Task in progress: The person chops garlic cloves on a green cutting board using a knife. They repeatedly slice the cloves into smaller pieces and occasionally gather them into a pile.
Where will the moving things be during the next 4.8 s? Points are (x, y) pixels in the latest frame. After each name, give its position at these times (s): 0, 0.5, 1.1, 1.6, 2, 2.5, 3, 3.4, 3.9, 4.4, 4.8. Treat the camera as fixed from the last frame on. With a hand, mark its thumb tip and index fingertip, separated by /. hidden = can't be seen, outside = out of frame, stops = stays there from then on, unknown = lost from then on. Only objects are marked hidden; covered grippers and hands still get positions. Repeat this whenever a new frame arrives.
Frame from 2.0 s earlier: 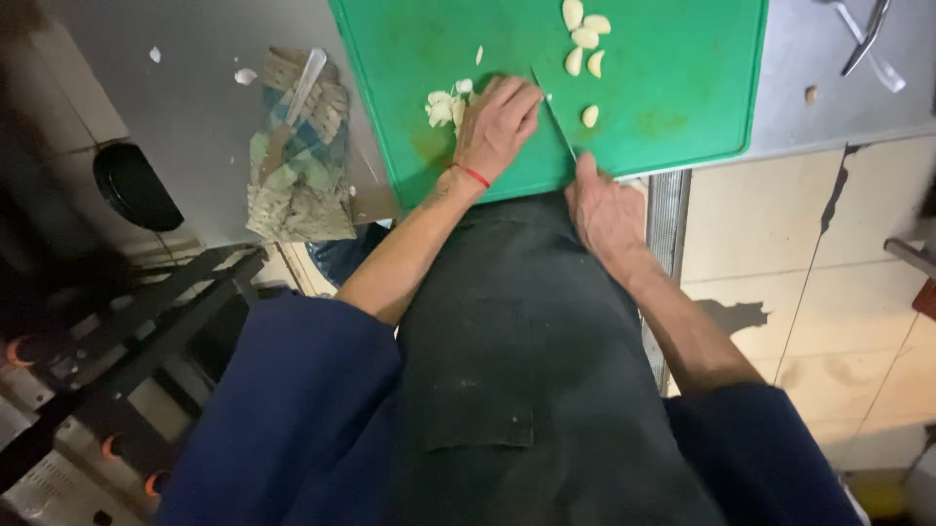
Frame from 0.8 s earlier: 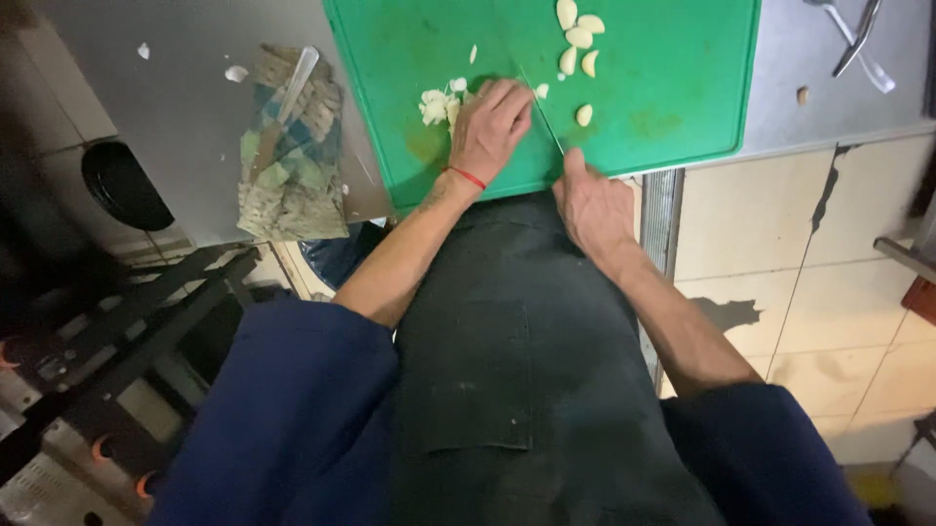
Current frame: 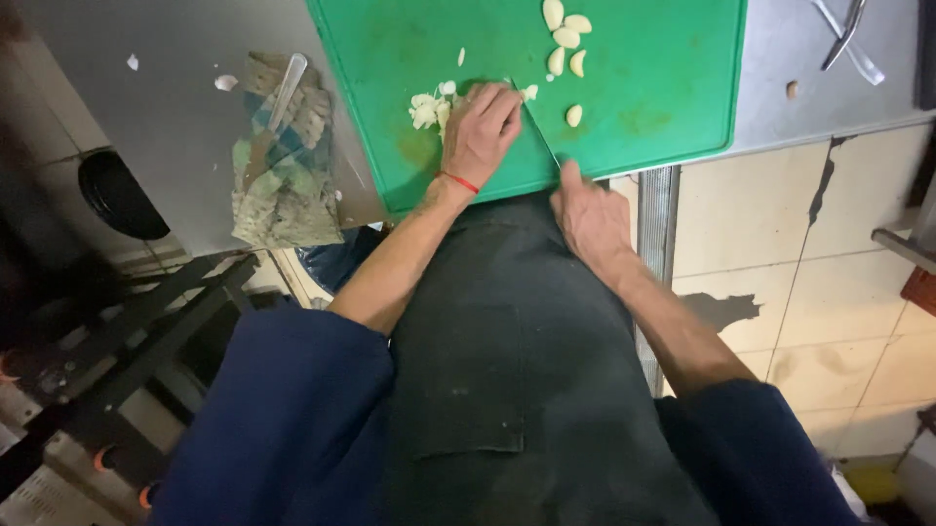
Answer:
kitchen knife with black handle: (553, 155) (552, 158) (542, 141) (537, 136) (539, 141) (547, 158) (547, 160) (550, 161) (542, 148) (569, 166) (567, 158)
right hand: (561, 192)/(571, 184) (564, 195)/(571, 185) (556, 181)/(564, 177) (550, 175)/(556, 168) (550, 179)/(558, 169) (558, 193)/(566, 186) (561, 196)/(570, 191) (564, 199)/(573, 194) (555, 187)/(565, 184) (578, 204)/(589, 204) (578, 196)/(586, 193)

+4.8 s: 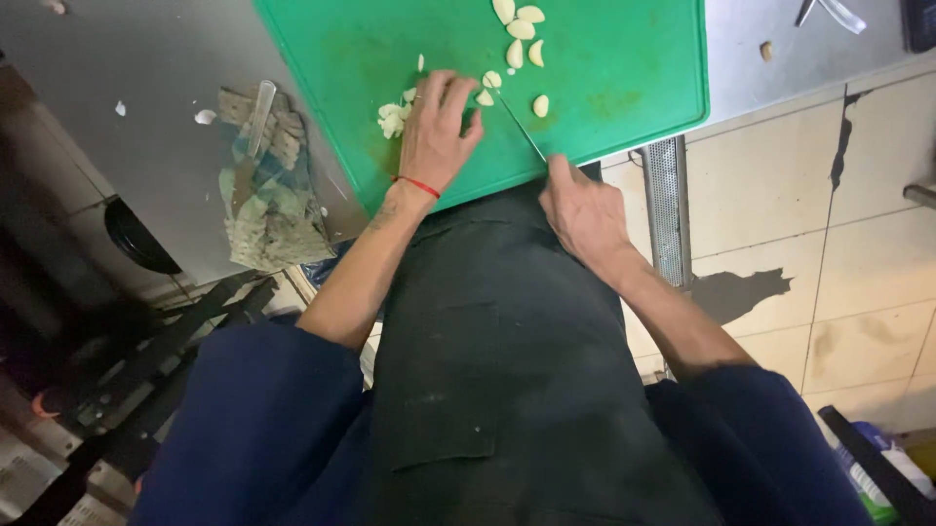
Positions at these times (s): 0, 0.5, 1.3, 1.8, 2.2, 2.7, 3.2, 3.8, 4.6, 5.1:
kitchen knife with black handle: (537, 149) (508, 121) (521, 135) (511, 126) (513, 128) (520, 140) (518, 137) (532, 131) (525, 137) (524, 134)
left hand: (475, 108)/(472, 88) (480, 101)/(484, 99) (481, 104)/(484, 102) (480, 104)/(485, 103) (478, 108)/(486, 104) (480, 108)/(485, 108) (478, 102)/(480, 101) (481, 99)/(480, 94) (479, 101)/(479, 110) (483, 98)/(481, 94)
right hand: (553, 186)/(560, 183) (532, 160)/(536, 157) (542, 166)/(549, 164) (532, 159)/(538, 153) (538, 160)/(541, 155) (537, 172)/(547, 168) (537, 173)/(546, 166) (546, 169)/(556, 163) (544, 172)/(551, 167) (537, 168)/(551, 166)

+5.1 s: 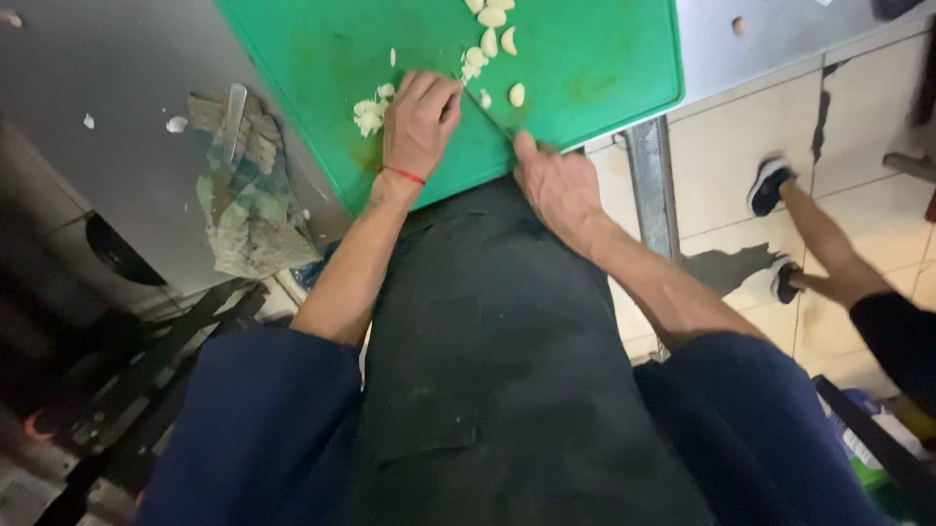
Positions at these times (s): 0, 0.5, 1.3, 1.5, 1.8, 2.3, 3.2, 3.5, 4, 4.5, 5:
kitchen knife with black handle: (502, 129) (491, 125) (505, 145) (496, 137) (499, 139) (494, 137) (525, 121) (537, 111) (603, 145) (615, 111) (562, 138)
left hand: (458, 95)/(456, 91) (456, 98)/(457, 102) (453, 99)/(456, 105) (455, 97)/(457, 103) (450, 96)/(454, 103) (452, 98)/(453, 109) (324, 160)/(308, 136) (459, 162)/(448, 132) (455, 105)/(452, 82) (481, 74)/(472, 71) (437, 107)/(439, 114)
right hand: (517, 162)/(531, 159) (512, 161)/(518, 152) (521, 178)/(527, 172) (516, 172)/(520, 165) (517, 174)/(526, 167) (511, 172)/(519, 165) (573, 128)/(574, 111) (588, 110)/(580, 85) (631, 172)/(636, 154) (646, 146)/(650, 132) (597, 164)/(608, 151)

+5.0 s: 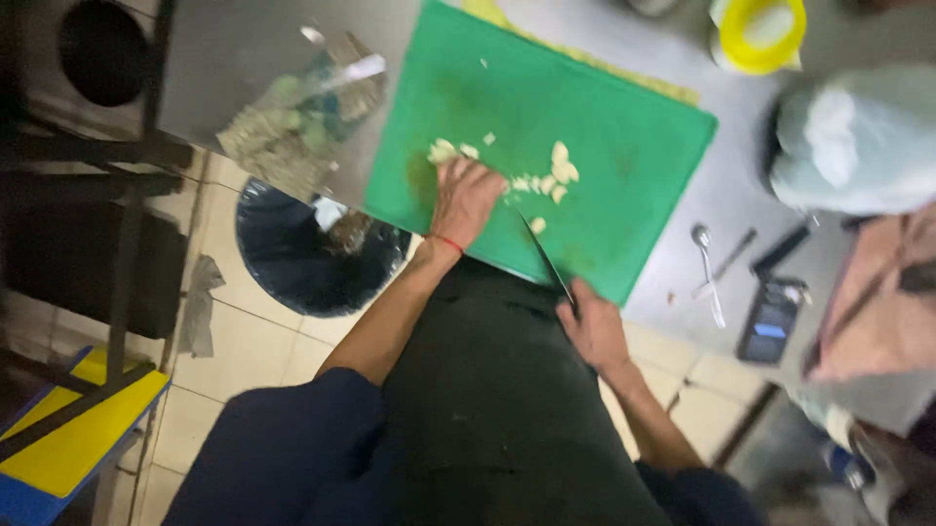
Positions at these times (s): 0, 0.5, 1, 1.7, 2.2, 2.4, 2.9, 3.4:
kitchen knife with black handle: (553, 272) (578, 279) (580, 274) (528, 273) (527, 249) (523, 258) (533, 244) (522, 250)
pile of garlic slices: (449, 155) (464, 162) (454, 168) (463, 170) (469, 171) (486, 177) (489, 169) hidden
left hand: (503, 188)/(500, 192) (491, 183)/(486, 186) (524, 210)/(529, 186) (488, 165)/(489, 156) (474, 193)/(471, 135) (492, 217)/(487, 153) (496, 182)/(507, 151) unknown
right hand: (560, 305)/(572, 303) (580, 305)/(594, 302) (579, 300)/(590, 301) (520, 298)/(525, 303) (518, 282)/(531, 261) (514, 288)/(525, 268) (522, 280)/(540, 256) (508, 275)/(528, 256)

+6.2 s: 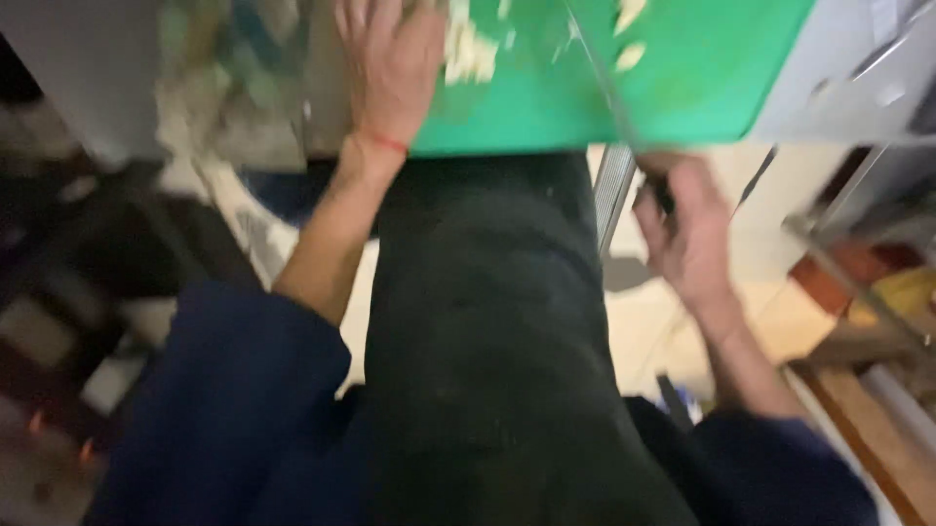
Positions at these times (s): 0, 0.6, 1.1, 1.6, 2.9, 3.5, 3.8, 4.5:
kitchen knife with black handle: (626, 129) (761, 152) (696, 139) (666, 111) (588, 132) (584, 137) stops
large peeled garlic clove: hidden outside (594, 25) (613, 89) (594, 138) (596, 131) (599, 126) (589, 126)
right hand: (648, 185)/(643, 158) (770, 215)/(771, 156) (740, 175)/(726, 127) (679, 168)/(694, 149) (587, 177)/(600, 178) (581, 187)/(593, 188) (581, 184)/(593, 177) (581, 186)/(592, 187)

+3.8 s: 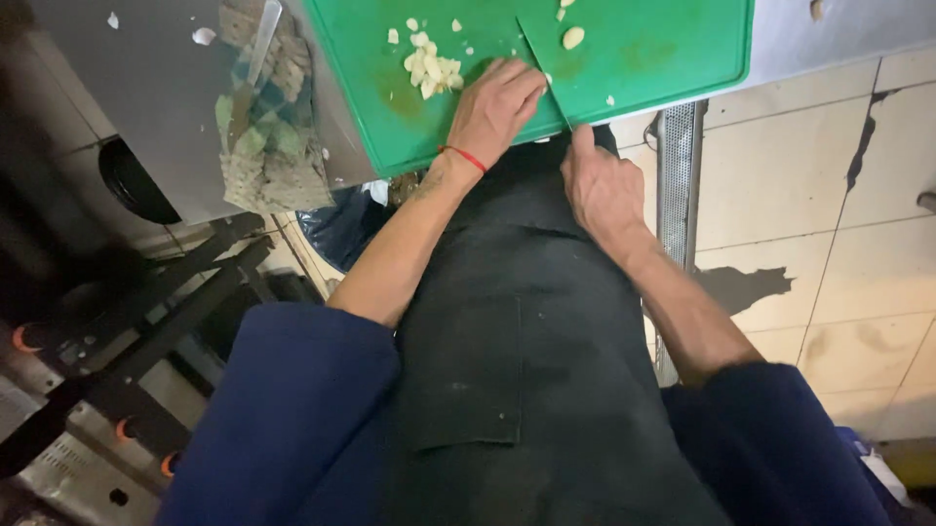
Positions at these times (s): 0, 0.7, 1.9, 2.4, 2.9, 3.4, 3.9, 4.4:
kitchen knife with black handle: (560, 111) (559, 117) (554, 117) (557, 122) (557, 124) (555, 130) stops
right hand: (571, 160)/(581, 151) (573, 164)/(583, 161) (568, 159)/(580, 154) (569, 164)/(579, 159) (563, 162)/(577, 161) (567, 171)/(578, 160) (562, 166)/(574, 166) (563, 173)/(578, 172)

